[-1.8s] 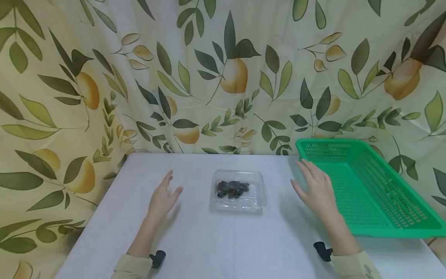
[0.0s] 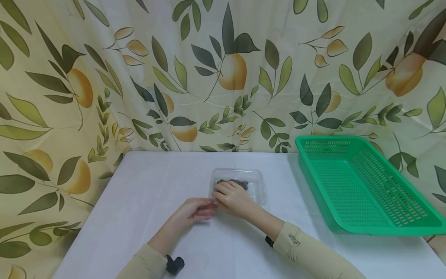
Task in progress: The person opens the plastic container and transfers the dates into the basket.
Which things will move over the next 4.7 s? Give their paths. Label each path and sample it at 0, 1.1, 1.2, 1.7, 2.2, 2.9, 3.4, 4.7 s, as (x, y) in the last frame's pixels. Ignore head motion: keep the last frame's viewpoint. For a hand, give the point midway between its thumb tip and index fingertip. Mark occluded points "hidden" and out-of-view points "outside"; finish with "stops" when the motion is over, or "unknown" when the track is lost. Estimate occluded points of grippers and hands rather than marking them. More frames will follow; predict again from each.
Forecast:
clear plastic hinged container: (238, 188) (237, 188) (237, 188) (237, 187) (238, 188) (237, 186) (238, 185) (237, 177)
right hand: (222, 196) (222, 200) (222, 201) (221, 200) (221, 200) (223, 192) (227, 172) (240, 138)

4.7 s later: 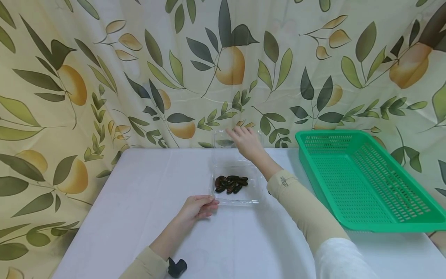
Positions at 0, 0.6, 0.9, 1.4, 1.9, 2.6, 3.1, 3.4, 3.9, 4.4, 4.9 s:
left hand: (223, 198) (223, 198) (223, 198) (223, 198) (218, 193) (220, 188) stops
right hand: (239, 135) (241, 139) (240, 142) (240, 143) (244, 148) (250, 177) (251, 181) (252, 183) (252, 182) (251, 179) (257, 174)

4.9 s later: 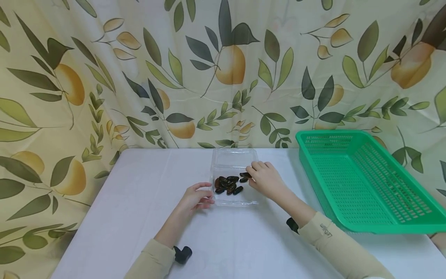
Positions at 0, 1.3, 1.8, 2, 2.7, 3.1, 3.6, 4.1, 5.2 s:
dark brown date: (245, 175) (319, 171) (336, 178) (336, 180) (335, 192) (337, 197) stops
right hand: (257, 175) (330, 175) (345, 180) (345, 181) (344, 191) (343, 192) (337, 175) (298, 174) (248, 182)

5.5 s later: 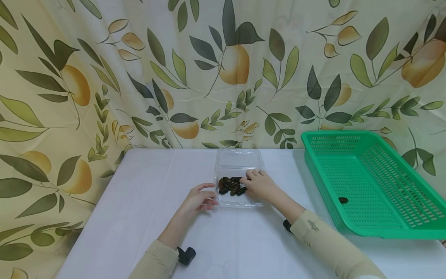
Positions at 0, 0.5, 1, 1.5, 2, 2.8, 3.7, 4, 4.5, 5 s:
dark brown date: (241, 191) (242, 191) (242, 191) (243, 192) (246, 183) (284, 168) (333, 173) (341, 177) (344, 181) (344, 186)
right hand: (252, 187) (250, 189) (250, 189) (252, 190) (256, 182) (296, 171) (344, 176) (351, 178) (352, 181) (353, 186)

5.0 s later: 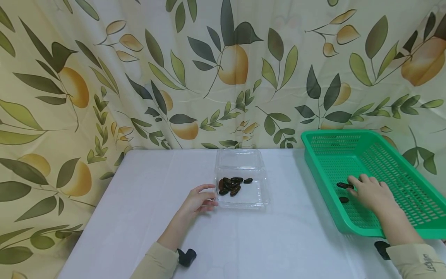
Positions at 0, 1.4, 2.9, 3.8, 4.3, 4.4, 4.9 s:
dark brown date: (345, 185) hidden (357, 195) stops
right hand: (354, 185) (324, 172) (248, 186) (247, 191) (247, 190) (247, 190) (247, 185)

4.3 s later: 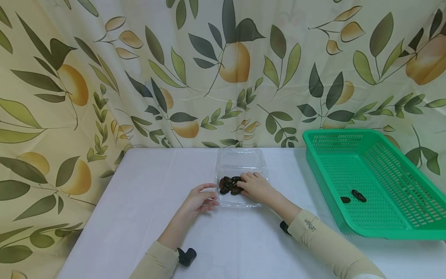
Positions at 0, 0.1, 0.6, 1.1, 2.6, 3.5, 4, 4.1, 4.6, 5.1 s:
dark brown date: (237, 191) (237, 191) (237, 185) (247, 179) (320, 174) (343, 181) (342, 186) (342, 188) (344, 194) (344, 194)
right hand: (248, 189) (248, 189) (248, 184) (258, 179) (331, 176) (355, 183) (351, 188) (351, 188) (352, 183) (333, 171)

